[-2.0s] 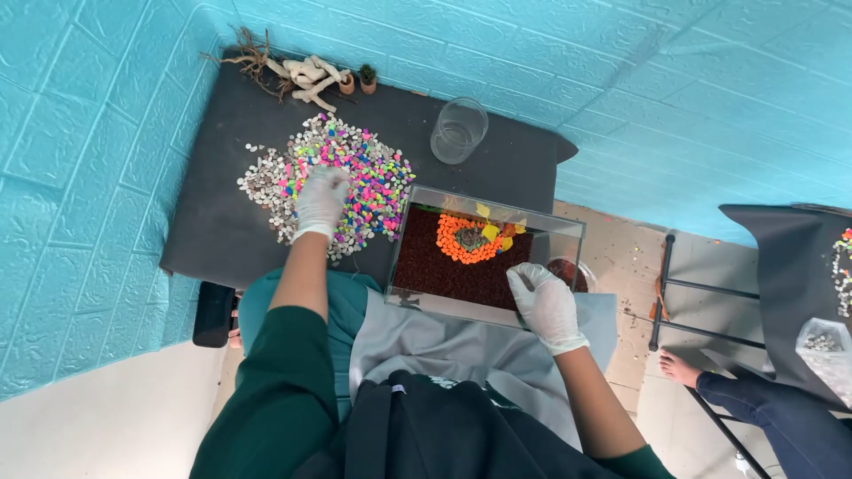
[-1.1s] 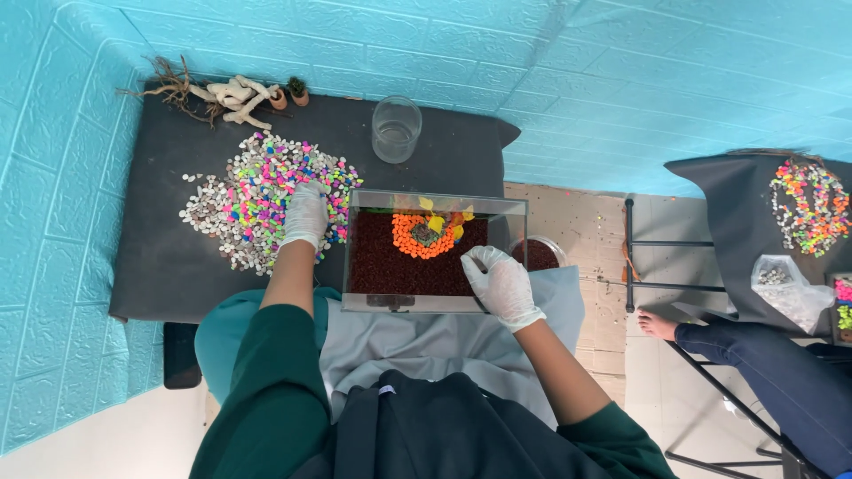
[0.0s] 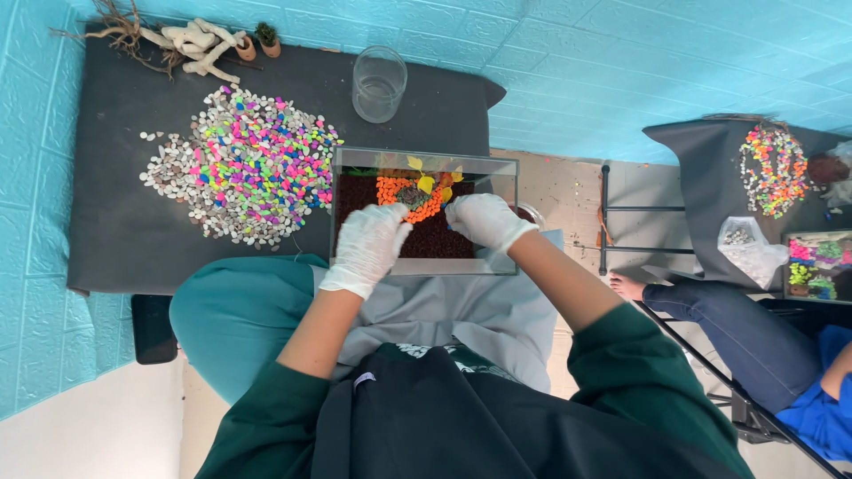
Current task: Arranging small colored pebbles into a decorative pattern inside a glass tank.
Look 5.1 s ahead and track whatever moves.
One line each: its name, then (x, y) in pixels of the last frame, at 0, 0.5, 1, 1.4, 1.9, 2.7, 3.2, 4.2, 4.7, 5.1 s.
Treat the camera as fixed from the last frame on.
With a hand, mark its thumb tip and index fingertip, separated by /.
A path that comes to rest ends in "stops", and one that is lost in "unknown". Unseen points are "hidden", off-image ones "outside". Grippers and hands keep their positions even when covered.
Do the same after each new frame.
left hand: (409, 226)/(404, 214) (398, 219)/(390, 219) (399, 221)/(391, 220) (398, 219)/(390, 219) (360, 198)/(359, 209) (271, 204)/(273, 193) (254, 194)/(255, 188) (196, 167)/(193, 162) (417, 210)/(412, 200) (413, 225)/(405, 225)
right hand: (454, 227)/(455, 223) (432, 201)/(441, 198) (434, 199)/(435, 191) (431, 202)/(435, 190) (443, 229)/(457, 221) (416, 375)/(406, 350) (368, 470)/(357, 446) (497, 205)/(485, 209) (421, 213)/(421, 198) (448, 236)/(442, 225)

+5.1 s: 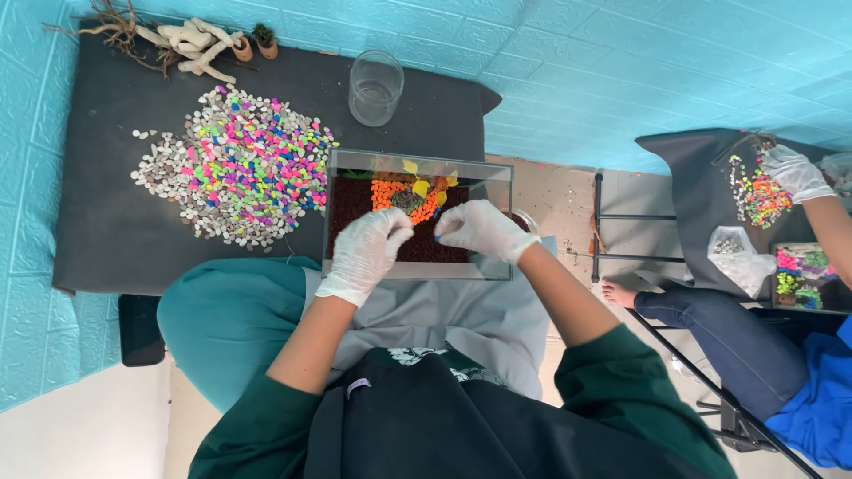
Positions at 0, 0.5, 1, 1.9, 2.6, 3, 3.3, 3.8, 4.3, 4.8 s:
small blue pebble: (437, 238) hidden hidden hidden hidden (427, 224) stops
left hand: (412, 231)/(405, 231) (396, 223)/(388, 229) (394, 222)/(385, 231) (391, 222)/(384, 230) (386, 216)/(385, 220) (238, 187)/(240, 174) (254, 195)/(259, 188) (244, 182)/(244, 178) (250, 182)/(249, 169) (255, 174)/(256, 162)
right hand: (446, 243)/(441, 232) (429, 223)/(433, 215) (431, 215)/(434, 214) (427, 223)/(430, 212) (432, 225)/(438, 211) (437, 246)/(440, 241) (436, 238)/(440, 232) stops

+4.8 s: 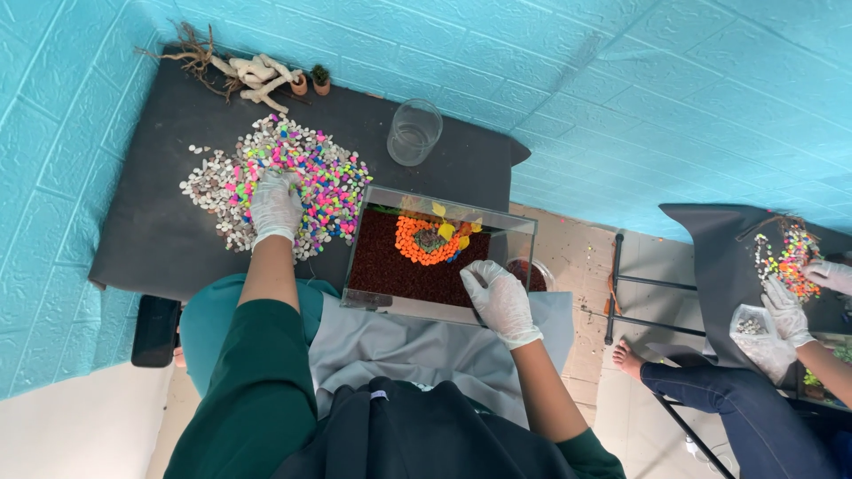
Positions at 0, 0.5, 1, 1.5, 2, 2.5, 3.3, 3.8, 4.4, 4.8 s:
left hand: (296, 193)/(299, 183) (316, 192)/(312, 185) (327, 184)/(319, 178) (448, 284)/(444, 265) (435, 276)/(432, 264) (416, 265)/(408, 264) (415, 263)/(406, 260) (355, 235)/(369, 230) (313, 223)/(321, 219) (324, 231)/(329, 221)
right hand: (461, 277)/(463, 273) (463, 277)/(464, 273) (484, 264)/(482, 263) (455, 284)/(456, 270) (454, 286)/(452, 277) (444, 264)/(449, 255) (438, 257)/(438, 246) (439, 282)/(449, 280) (442, 276)/(445, 269) (447, 274)/(450, 267)

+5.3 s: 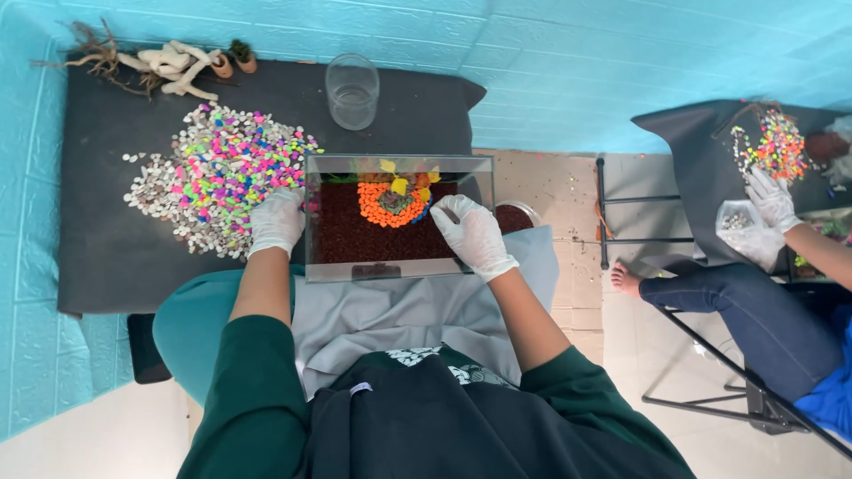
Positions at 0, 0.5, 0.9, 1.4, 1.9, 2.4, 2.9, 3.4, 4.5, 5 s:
small blue pebble: hidden (384, 234) hidden hidden hidden hidden (411, 231) stops
left hand: (299, 211)/(300, 200) (375, 240)/(379, 229) (399, 236)/(400, 229) (406, 233)/(398, 231) (405, 229)/(397, 230) (403, 234)/(395, 230) (397, 239)/(382, 238) (288, 209)/(287, 205) (396, 252)/(396, 248) (396, 239)/(392, 237)
right hand: (432, 215)/(435, 208) (462, 220)/(464, 220) (465, 213)/(469, 217) (469, 211)/(476, 214) (470, 211)/(476, 215) (469, 213)/(475, 217) (470, 216)/(471, 219) (455, 217)/(455, 218) (458, 225)/(463, 228) (463, 221)/(471, 226)

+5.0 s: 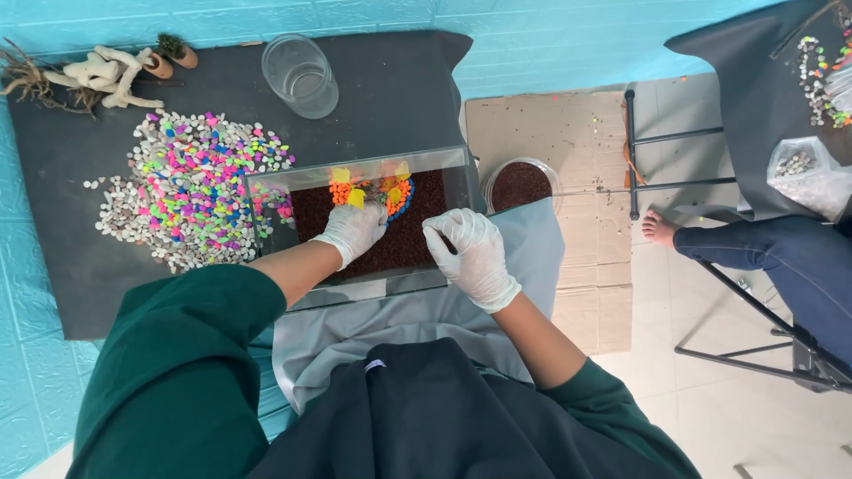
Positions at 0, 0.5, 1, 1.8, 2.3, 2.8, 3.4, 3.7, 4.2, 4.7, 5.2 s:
left hand: (378, 227)/(373, 226) (379, 225)/(372, 225) (382, 226)/(373, 224) (400, 226)/(394, 214) (401, 216)/(398, 207) (398, 214)/(395, 206) (396, 215)/(404, 207) (398, 229)/(398, 231) (350, 260)/(340, 267) (336, 249)/(333, 254) (226, 219)/(229, 212)
right hand: (422, 225)/(430, 231) (423, 223)/(430, 228) (424, 224)/(431, 229) (425, 224)/(433, 230) (427, 223)/(435, 229) (428, 222)/(436, 228) (430, 222)/(438, 227) (430, 222)/(438, 226) (423, 221)/(421, 219) (362, 252)/(372, 244) (367, 252)/(377, 242)

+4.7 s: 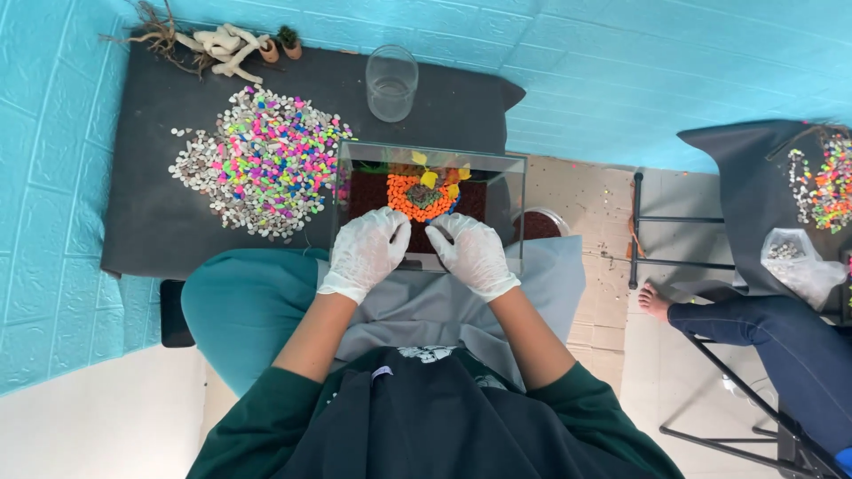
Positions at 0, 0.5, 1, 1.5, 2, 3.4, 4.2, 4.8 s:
left hand: (406, 224)/(401, 229) (287, 194)/(292, 189) (299, 196)/(300, 189) (296, 190)/(293, 193) (295, 182)/(289, 176) (418, 229)/(423, 220) (417, 228)/(412, 222) (419, 232)/(411, 223)
right hand: (426, 233)/(433, 230) (428, 236)/(435, 231) (433, 237)/(439, 235) (458, 239)/(465, 240) (466, 240)/(471, 236) (472, 232)/(476, 231) stops

